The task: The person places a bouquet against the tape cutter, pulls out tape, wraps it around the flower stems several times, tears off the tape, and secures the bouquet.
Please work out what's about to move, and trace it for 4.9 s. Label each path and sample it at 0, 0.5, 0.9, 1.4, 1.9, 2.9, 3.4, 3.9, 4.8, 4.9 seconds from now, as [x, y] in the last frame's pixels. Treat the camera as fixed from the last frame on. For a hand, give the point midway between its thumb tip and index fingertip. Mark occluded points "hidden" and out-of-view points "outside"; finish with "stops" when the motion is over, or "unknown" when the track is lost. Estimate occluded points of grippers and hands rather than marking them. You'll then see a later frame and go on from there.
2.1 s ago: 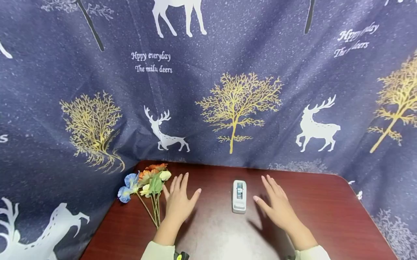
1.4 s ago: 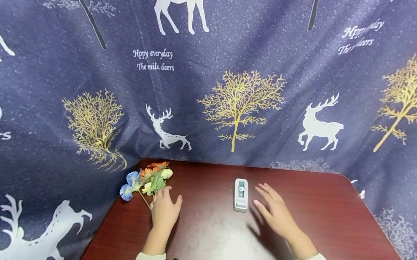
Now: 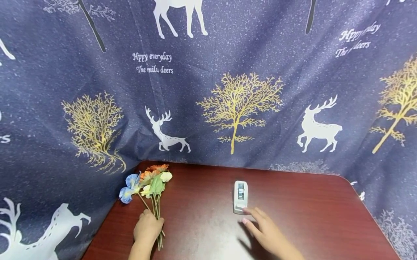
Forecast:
bouquet of artificial flowers: [151, 189] [152, 190] [152, 189] [155, 188] [159, 188] [171, 181] [181, 175] [188, 171] [182, 178] [182, 180]
left hand: [154, 220] [156, 224] [156, 224] [162, 223] [167, 220] [188, 215] [200, 211] [209, 209] [215, 201] [212, 198]
right hand: [243, 216] [237, 221] [236, 221] [235, 222] [229, 221] [216, 221] [209, 222] [209, 221] [219, 214] [221, 213]

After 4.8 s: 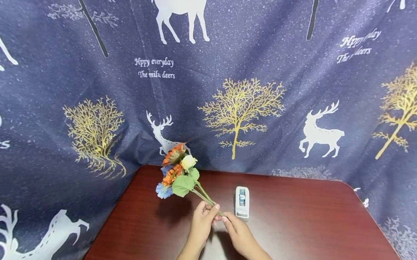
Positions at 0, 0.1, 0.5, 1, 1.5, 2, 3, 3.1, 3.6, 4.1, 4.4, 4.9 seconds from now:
bouquet of artificial flowers: [182, 183] [183, 185] [188, 189] [188, 190] [189, 192] [189, 194] [189, 194] [190, 194] [196, 193] [201, 192] [201, 192] [201, 198]
left hand: [216, 207] [213, 203] [211, 194] [214, 193] [216, 195] [221, 198] [227, 201] [227, 201] [231, 205] [234, 207] [234, 210] [237, 207]
right hand: [220, 220] [222, 219] [231, 217] [235, 212] [251, 201] [254, 200] [247, 202] [248, 201] [236, 211] [233, 216] [236, 217] [242, 218]

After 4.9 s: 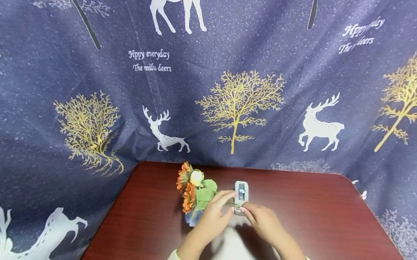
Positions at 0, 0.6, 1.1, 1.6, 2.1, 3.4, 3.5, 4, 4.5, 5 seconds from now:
bouquet of artificial flowers: [200, 194] [198, 199] [195, 208] [196, 208] [198, 208] [202, 208] stops
left hand: [237, 203] [231, 211] [236, 215] [238, 217] [237, 217] [239, 214] stops
right hand: [241, 213] [242, 216] [241, 216] [242, 216] [243, 217] [242, 208] stops

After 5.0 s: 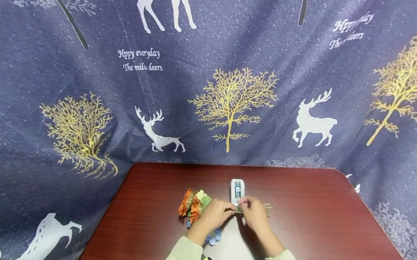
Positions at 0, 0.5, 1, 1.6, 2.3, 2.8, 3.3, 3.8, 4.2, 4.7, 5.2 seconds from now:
left hand: [236, 212] [236, 211] [236, 211] [236, 209] [237, 204] [238, 202] [237, 203] [239, 203] [236, 203] stops
right hand: [240, 204] [240, 211] [239, 216] [240, 218] [242, 209] [242, 205] [240, 205] [241, 204] [240, 203] [241, 203] [239, 207]

